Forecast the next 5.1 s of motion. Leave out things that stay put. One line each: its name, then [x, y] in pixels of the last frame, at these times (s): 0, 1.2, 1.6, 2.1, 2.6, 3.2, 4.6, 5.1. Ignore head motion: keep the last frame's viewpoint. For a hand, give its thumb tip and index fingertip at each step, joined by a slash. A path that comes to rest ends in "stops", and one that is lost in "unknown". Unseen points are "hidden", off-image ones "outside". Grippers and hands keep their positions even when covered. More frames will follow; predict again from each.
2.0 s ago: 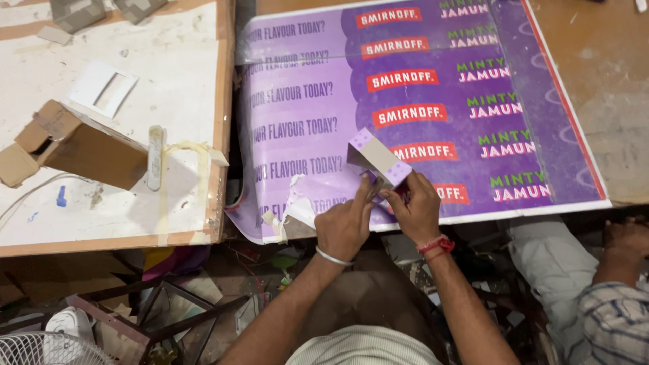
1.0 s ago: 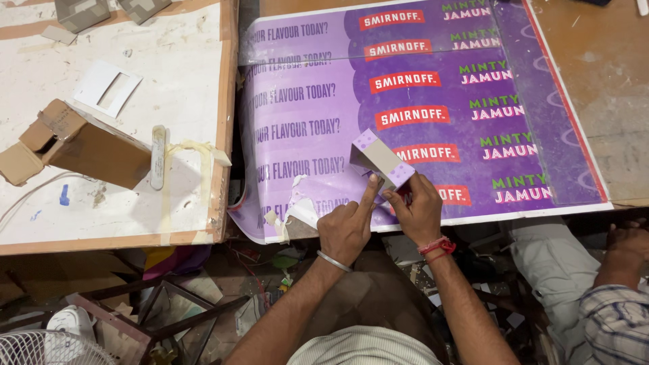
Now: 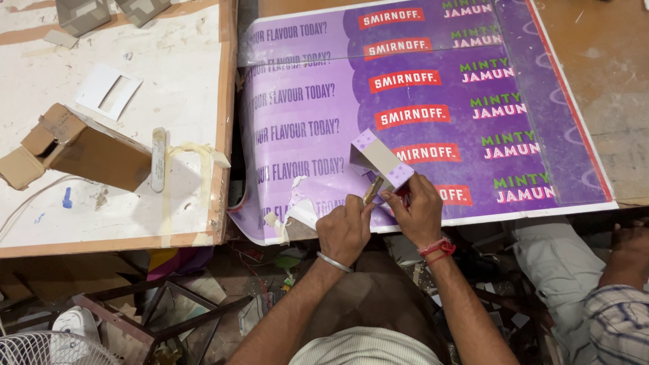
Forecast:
small lilac cardboard box: [381, 161] [363, 159] [387, 163] [406, 177] [405, 183] [406, 181] [399, 173] [399, 173]
flat taped stick tool: [372, 191] [379, 197] [385, 184] [396, 196] [372, 188] [377, 186] [415, 206] [413, 208]
left hand: [373, 205]/[359, 207] [379, 212]/[382, 187] [379, 208]/[384, 181] [385, 219]/[396, 193] [361, 213]/[375, 182] [370, 206]/[380, 176] [406, 226]/[418, 200] [407, 227]/[419, 201]
right hand: [380, 190]/[397, 181] [355, 166]/[361, 134] [402, 165]/[412, 131] [415, 198]/[430, 180] [415, 196]/[428, 181] [421, 192]/[435, 176] [440, 133]/[435, 105] [439, 133]/[426, 107]

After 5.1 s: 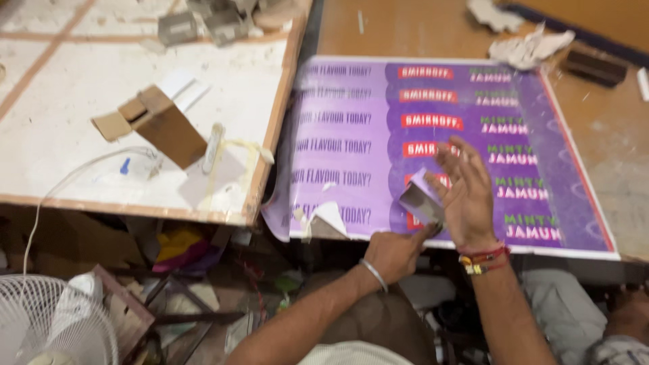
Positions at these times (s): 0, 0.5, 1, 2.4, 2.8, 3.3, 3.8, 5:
small lilac cardboard box: [421, 198] [414, 197] [423, 200] [415, 208] [415, 208] [409, 204] [398, 208] [363, 236]
flat taped stick tool: [430, 231] [429, 230] [435, 227] hidden hidden [367, 233] [344, 189] [345, 179]
left hand: [422, 248]/[436, 225] [417, 248]/[434, 222] [417, 246]/[433, 221] [411, 259]/[418, 231] [417, 258]/[420, 233] [374, 247]/[365, 221] [347, 201]/[341, 179] [348, 196]/[338, 176]
right hand: [465, 158]/[454, 139] [404, 185]/[418, 148] [433, 159]/[451, 132] [430, 216]/[437, 215] [428, 215]/[433, 215] [427, 193]/[439, 179] [434, 192]/[426, 187] [381, 199]/[374, 185]

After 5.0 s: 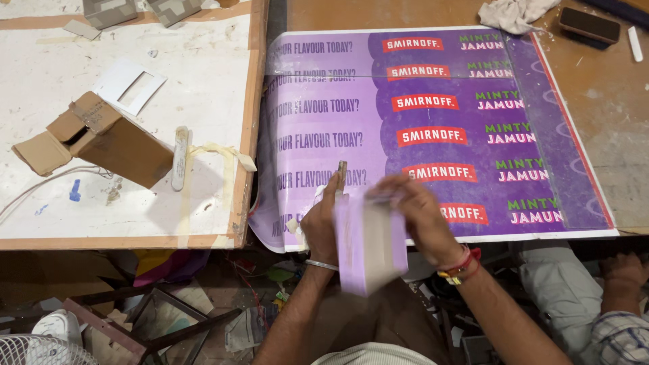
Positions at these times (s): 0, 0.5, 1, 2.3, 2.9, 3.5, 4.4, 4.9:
small lilac cardboard box: [370, 243] [373, 197] [382, 194] [362, 202] [379, 200] [377, 196] [368, 195] [361, 198]
flat taped stick tool: [341, 176] [345, 168] [343, 186] [389, 208] [369, 207] [352, 199] [372, 235] [424, 215]
left hand: [345, 195]/[332, 174] [346, 199]/[336, 175] [346, 195]/[336, 175] [403, 223]/[395, 196] [373, 212]/[362, 188] [360, 209]/[345, 186] [401, 229]/[380, 202] [430, 243]/[443, 234]
right hand: [388, 204]/[378, 189] [398, 198]/[390, 201] [396, 208]/[395, 194] [398, 220]/[399, 210] [391, 210]/[391, 197] [391, 212]/[393, 202] [386, 212]/[388, 200] [386, 216]/[389, 202]

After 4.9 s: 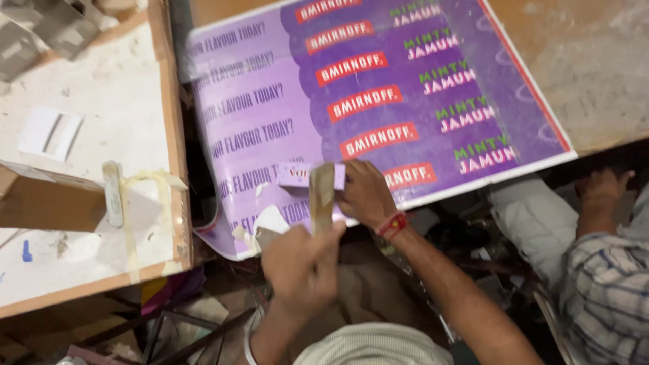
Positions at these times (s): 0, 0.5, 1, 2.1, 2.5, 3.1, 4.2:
small lilac cardboard box: [306, 177] [311, 179] [315, 176] [311, 174] [310, 161] [328, 145] [328, 145]
flat taped stick tool: [322, 199] [316, 189] [316, 191] [336, 181] [306, 173] stops
left hand: [338, 226]/[342, 216] [322, 206]/[305, 177] [321, 208]/[312, 176] [331, 213]/[333, 207] [309, 199]/[310, 195] stops
right hand: [331, 192]/[331, 176] [331, 193]/[329, 178] [331, 196]/[331, 176] [329, 198]/[334, 175] [333, 188]/[334, 174] [370, 155]/[369, 154] [364, 160]/[365, 161]

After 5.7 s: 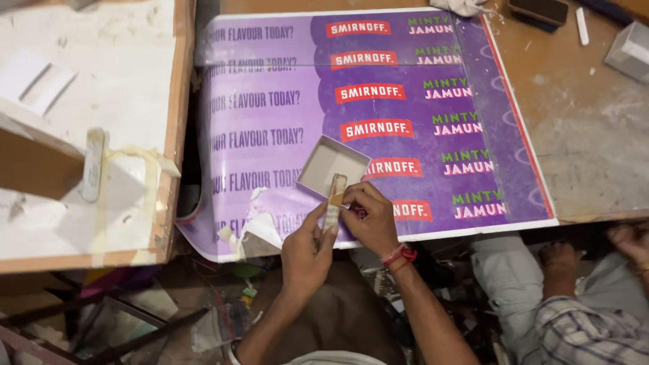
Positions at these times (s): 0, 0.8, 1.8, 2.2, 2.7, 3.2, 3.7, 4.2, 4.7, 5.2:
small lilac cardboard box: [334, 169] [342, 175] [344, 174] [342, 176] [314, 182] [346, 185] stops
flat taped stick tool: [334, 201] [306, 175] [307, 179] [304, 183] [275, 171] [316, 189] [314, 192] stops
left hand: [333, 229]/[324, 203] [303, 206]/[297, 182] [307, 206]/[299, 184] [306, 209]/[297, 187] [283, 198]/[272, 182] [314, 211]/[306, 206] stops
right hand: [339, 209]/[343, 201] [334, 214]/[345, 211] [336, 211]/[344, 207] [334, 214]/[343, 208] [348, 202]/[342, 194] [324, 228]/[341, 221] [329, 223]/[343, 228] [337, 214]/[344, 219] [335, 226]/[337, 215] [331, 223]/[338, 215]

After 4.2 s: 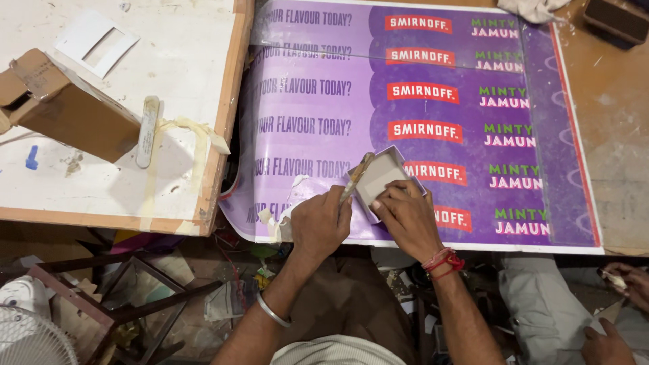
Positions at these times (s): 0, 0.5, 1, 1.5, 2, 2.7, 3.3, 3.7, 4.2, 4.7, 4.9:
left hand: [348, 201]/[341, 194] [348, 200]/[342, 195] [348, 200]/[343, 195] [351, 198]/[347, 186] [348, 194]/[345, 189] [358, 191]/[348, 194] [357, 192]/[348, 195] [352, 194]/[342, 197] [357, 192]/[348, 192] stops

